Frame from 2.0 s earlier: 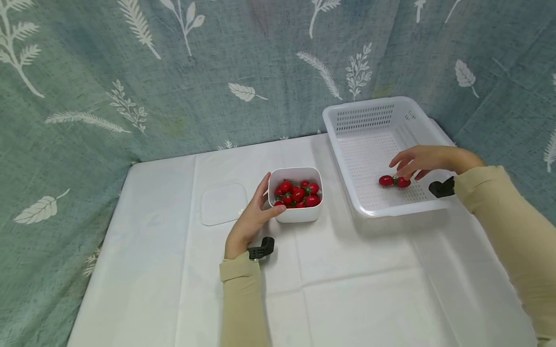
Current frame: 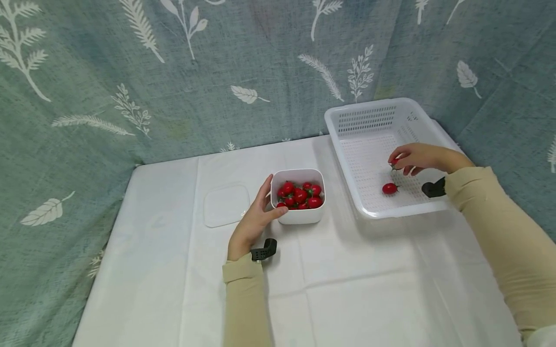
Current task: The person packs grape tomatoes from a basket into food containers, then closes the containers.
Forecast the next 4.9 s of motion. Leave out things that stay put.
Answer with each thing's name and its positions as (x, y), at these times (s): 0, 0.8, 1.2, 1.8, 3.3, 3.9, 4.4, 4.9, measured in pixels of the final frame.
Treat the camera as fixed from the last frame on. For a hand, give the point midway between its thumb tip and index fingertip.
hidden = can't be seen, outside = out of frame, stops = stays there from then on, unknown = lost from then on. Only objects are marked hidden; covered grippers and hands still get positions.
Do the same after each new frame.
red grape tomato: (397, 161) (387, 152) (376, 151) (362, 146) (318, 164) (308, 186) hidden hidden
right hand: (380, 165) (368, 157) (360, 155) (347, 146) (308, 163) (299, 176) (294, 180) (302, 181)

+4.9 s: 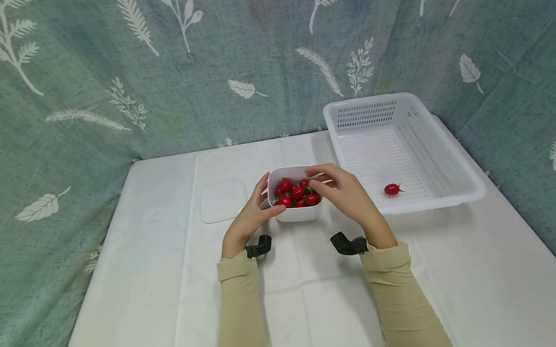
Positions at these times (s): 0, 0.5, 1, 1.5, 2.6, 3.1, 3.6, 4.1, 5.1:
red grape tomato: (392, 189) (392, 189) (392, 189) (391, 189) (394, 190) (391, 181) (374, 179) (332, 173) (305, 175)
right hand: (298, 178) (334, 175) (364, 180) (376, 187) (379, 196) (375, 184) (360, 182) (321, 173) (295, 174)

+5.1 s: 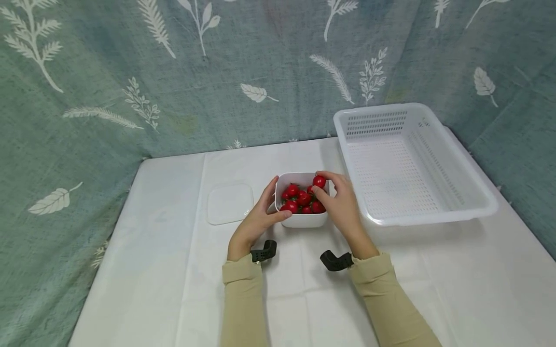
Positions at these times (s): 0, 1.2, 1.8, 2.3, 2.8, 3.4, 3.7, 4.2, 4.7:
clear plastic container lid: (231, 203) (231, 203) (231, 203) (231, 203) (230, 203) (226, 206) (216, 193) (236, 168) (271, 187)
left hand: (274, 194) (269, 191) (219, 187) (199, 197) (202, 200) (188, 205) (185, 194) (207, 179) (236, 170)
right hand: (305, 179) (301, 186) (255, 207) (232, 220) (236, 218) (232, 218) (228, 213) (261, 184) (295, 169)

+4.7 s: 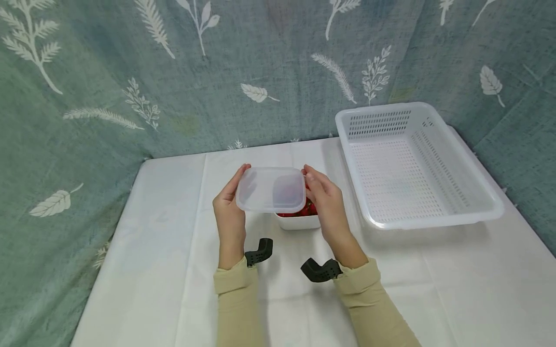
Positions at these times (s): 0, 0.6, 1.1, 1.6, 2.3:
clear plastic container lid: (271, 190) (300, 188) (297, 195) stops
left hand: (236, 172) (265, 176) (265, 178) stops

